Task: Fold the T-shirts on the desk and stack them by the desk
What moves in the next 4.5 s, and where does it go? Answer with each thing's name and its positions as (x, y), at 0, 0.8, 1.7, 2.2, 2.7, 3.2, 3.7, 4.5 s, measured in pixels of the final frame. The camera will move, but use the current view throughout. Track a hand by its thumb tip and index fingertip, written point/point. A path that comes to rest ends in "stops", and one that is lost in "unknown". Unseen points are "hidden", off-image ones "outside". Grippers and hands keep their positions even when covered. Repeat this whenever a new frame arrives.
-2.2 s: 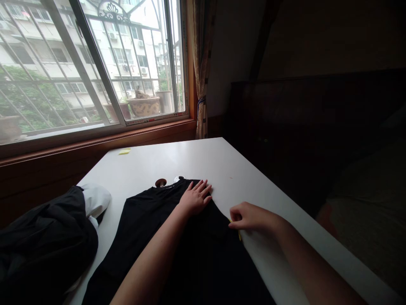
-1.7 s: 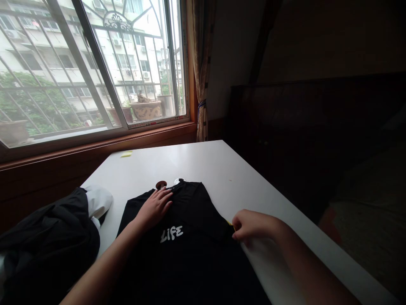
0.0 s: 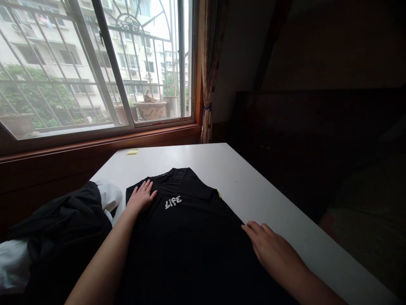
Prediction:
black T-shirt with white and yellow print: (187, 239) (204, 233) (215, 239) (219, 240) (218, 244) (220, 241) (214, 241) (212, 239)
left hand: (156, 191)/(153, 182) (155, 191)/(148, 185) (143, 245)/(146, 226) (140, 286)/(147, 256) unknown
right hand: (259, 244)/(240, 230) (263, 209)/(260, 212) (260, 216)/(258, 207) (267, 208)/(264, 198) (258, 199)/(252, 189) (259, 198)/(253, 190) (247, 196)/(242, 187) (242, 183)/(242, 175)

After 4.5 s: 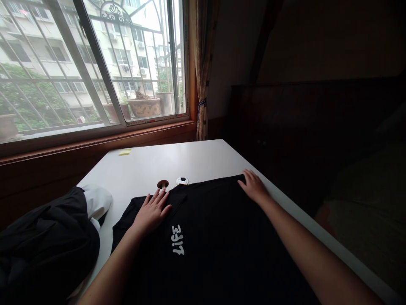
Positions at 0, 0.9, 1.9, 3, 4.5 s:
right hand: (238, 181)/(238, 173) (244, 178)/(243, 170) (242, 172)/(243, 172) (231, 177)/(232, 171) (242, 180)/(243, 172)

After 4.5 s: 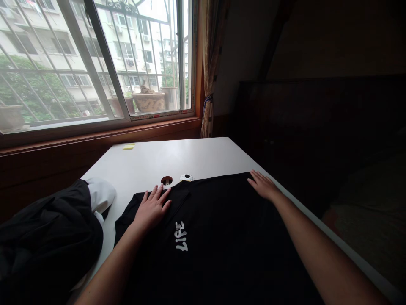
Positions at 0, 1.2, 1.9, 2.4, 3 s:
right hand: (249, 179)/(250, 171) (186, 232)/(183, 207) (262, 192)/(260, 182) (264, 192)/(261, 184) (266, 195)/(262, 185)

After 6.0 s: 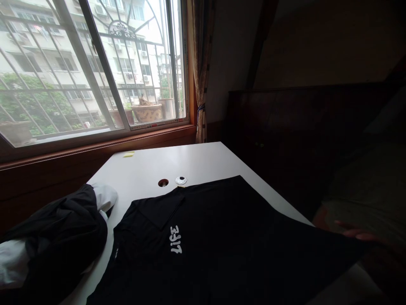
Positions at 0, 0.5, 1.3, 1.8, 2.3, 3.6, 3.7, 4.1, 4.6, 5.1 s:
black T-shirt with white and yellow print: (201, 235) (199, 233) (197, 231) (195, 229) stops

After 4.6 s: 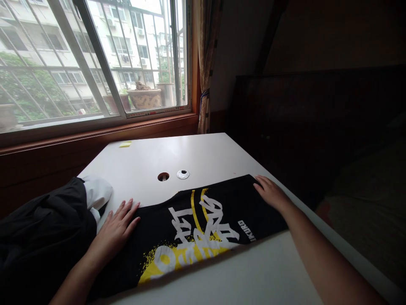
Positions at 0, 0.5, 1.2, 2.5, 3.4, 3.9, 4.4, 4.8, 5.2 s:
black T-shirt with white and yellow print: (197, 229) (197, 229) (197, 229) (198, 230) (198, 230) (208, 264) (204, 227) (203, 227) (203, 224)
left hand: (136, 218)/(139, 203) (136, 217)/(138, 203) (134, 216)/(138, 204) (108, 286)/(136, 269) (82, 294)/(103, 274) unknown
right hand: (256, 184)/(254, 178) (256, 184)/(254, 178) (256, 184)/(254, 178) (291, 214)/(287, 203) (306, 233)/(293, 222) (376, 198)/(359, 197) (286, 190)/(280, 182) (271, 216)/(264, 205) (289, 238)/(279, 225)

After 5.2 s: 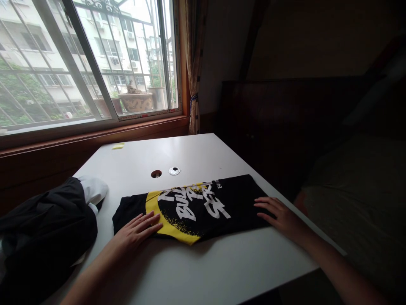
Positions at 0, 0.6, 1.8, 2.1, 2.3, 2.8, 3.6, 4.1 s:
left hand: (149, 233)/(163, 223) (137, 225)/(150, 211) (191, 240)/(198, 232) (191, 245)/(199, 224) (192, 247)/(198, 224) (189, 242)/(194, 220) (190, 246)/(196, 223) (176, 227)/(179, 209)
right hand: (261, 215)/(254, 207) (278, 226)/(270, 220) (258, 224)/(248, 218) (212, 249)/(203, 225) (223, 250)/(212, 227) (271, 238)/(264, 220) (221, 197)/(222, 185) (238, 187)/(241, 178)

